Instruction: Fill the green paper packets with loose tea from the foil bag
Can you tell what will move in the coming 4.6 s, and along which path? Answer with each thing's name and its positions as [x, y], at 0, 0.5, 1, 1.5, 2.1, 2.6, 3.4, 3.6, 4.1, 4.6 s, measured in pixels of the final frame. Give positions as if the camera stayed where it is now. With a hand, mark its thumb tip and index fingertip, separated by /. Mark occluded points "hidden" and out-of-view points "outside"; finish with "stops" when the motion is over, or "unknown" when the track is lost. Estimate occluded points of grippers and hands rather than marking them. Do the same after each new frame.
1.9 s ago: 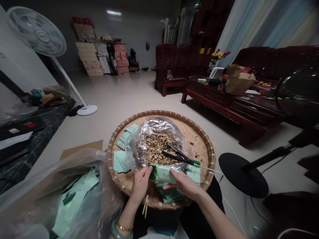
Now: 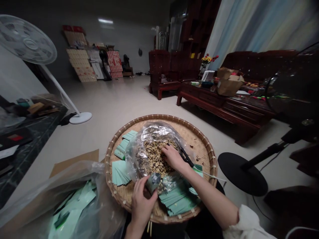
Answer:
green paper tea packet: [153, 183] [152, 183] [153, 180] [161, 162] [159, 164] stops
left hand: [152, 188]/[150, 177] [153, 188]/[149, 177] [153, 185]/[150, 174] [161, 165]/[158, 156] [160, 168]/[156, 156] stops
right hand: [168, 156]/[161, 154] [165, 163]/[158, 157] [165, 156]/[166, 152] [165, 152]/[164, 146] [170, 157]/[162, 156] [165, 152]/[161, 151] [168, 154]/[163, 153] [170, 158]/[164, 153] [162, 165]/[161, 167] [169, 153]/[165, 151]

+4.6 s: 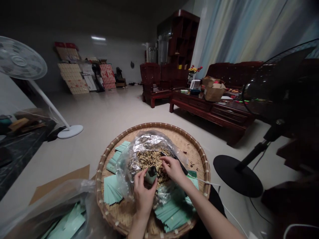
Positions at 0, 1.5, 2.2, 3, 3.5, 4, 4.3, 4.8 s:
green paper tea packet: [151, 177] [150, 178] [152, 174] [158, 175] [155, 190] [154, 194] stops
black corded heat-sealing iron: [180, 165] [180, 165] [180, 165] [180, 165] [180, 165] [180, 165] [172, 162] [173, 162]
left hand: [154, 178]/[147, 169] [154, 178]/[147, 168] [153, 179]/[146, 168] [156, 186]/[152, 180] [152, 182]/[153, 180] [157, 185]/[156, 184] [157, 186]/[157, 186] [158, 190]/[158, 185]
right hand: [162, 163]/[158, 161] [154, 167]/[151, 166] [157, 170]/[161, 175] [158, 173]/[159, 173] [155, 179]/[161, 187] [154, 181]/[158, 187] [172, 167]/[173, 159] [177, 167]/[176, 154]

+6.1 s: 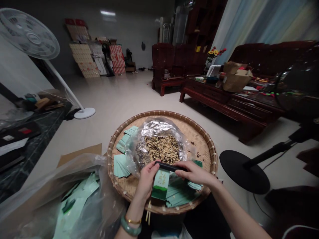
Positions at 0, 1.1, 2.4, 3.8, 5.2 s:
green paper tea packet: [161, 184] [162, 177] [161, 178] [71, 205] [71, 205]
black corded heat-sealing iron: [172, 168] [174, 161] [180, 154] stops
left hand: [160, 165]/[161, 161] [163, 172]/[163, 177] [162, 172]/[163, 174] [162, 172]/[162, 169] [156, 171]/[155, 180]
right hand: [176, 172]/[171, 170] [172, 166]/[169, 161] [159, 159]/[162, 165] [195, 178]/[189, 172] [168, 166]/[164, 154]

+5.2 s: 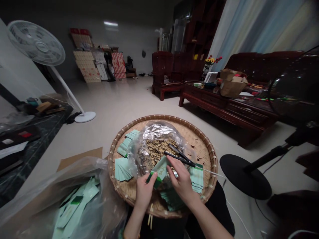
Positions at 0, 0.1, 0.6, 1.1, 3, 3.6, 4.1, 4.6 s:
green paper tea packet: [159, 171] [159, 171] [162, 171] [161, 171] [164, 174] [169, 172] [163, 176] [155, 171]
right hand: [170, 168]/[166, 156] [170, 168]/[166, 158] [170, 168]/[168, 156] [171, 168]/[169, 156] [168, 174]/[162, 177] [167, 171]/[162, 177] [162, 173]/[160, 182] [170, 157]/[166, 160]

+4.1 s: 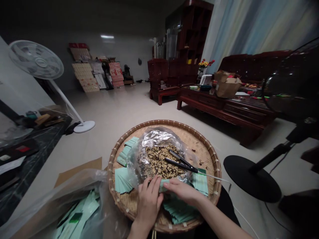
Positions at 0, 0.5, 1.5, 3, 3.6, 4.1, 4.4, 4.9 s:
green paper tea packet: [164, 185] [156, 181] [150, 181] [158, 172] [158, 172] [156, 176] [154, 177] [154, 179]
left hand: [156, 191]/[161, 177] [154, 185]/[153, 174] [152, 185]/[147, 177] [158, 176]/[155, 169] [158, 176]/[156, 169] [157, 178]/[153, 171] [155, 180]/[150, 174] [155, 181]/[150, 174]
right hand: [162, 183]/[161, 192] [170, 165]/[166, 168] [162, 170]/[155, 164] [167, 155]/[160, 156] [165, 158]/[158, 158] [170, 155]/[164, 155] [165, 157]/[161, 159] [159, 157]/[157, 155]

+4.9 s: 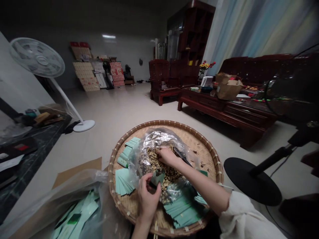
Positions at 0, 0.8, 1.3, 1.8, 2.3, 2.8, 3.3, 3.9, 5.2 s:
green paper tea packet: [156, 181] [156, 181] [158, 179] [157, 178] [156, 180] [163, 174] [163, 179] [162, 177] [164, 184]
left hand: [157, 183]/[152, 176] [157, 183]/[152, 176] [158, 183]/[153, 176] [158, 183]/[153, 176] [158, 182]/[152, 176] [159, 185]/[155, 177] [158, 179]/[157, 175] [168, 191]/[164, 191] [169, 185]/[168, 184]
right hand: [160, 158]/[158, 157] [164, 158]/[162, 158] [162, 163]/[157, 160] [158, 167]/[156, 167] [161, 176]/[163, 178] [172, 167]/[173, 169] [165, 173]/[169, 177] [167, 170]/[172, 176] [165, 174]/[167, 177]

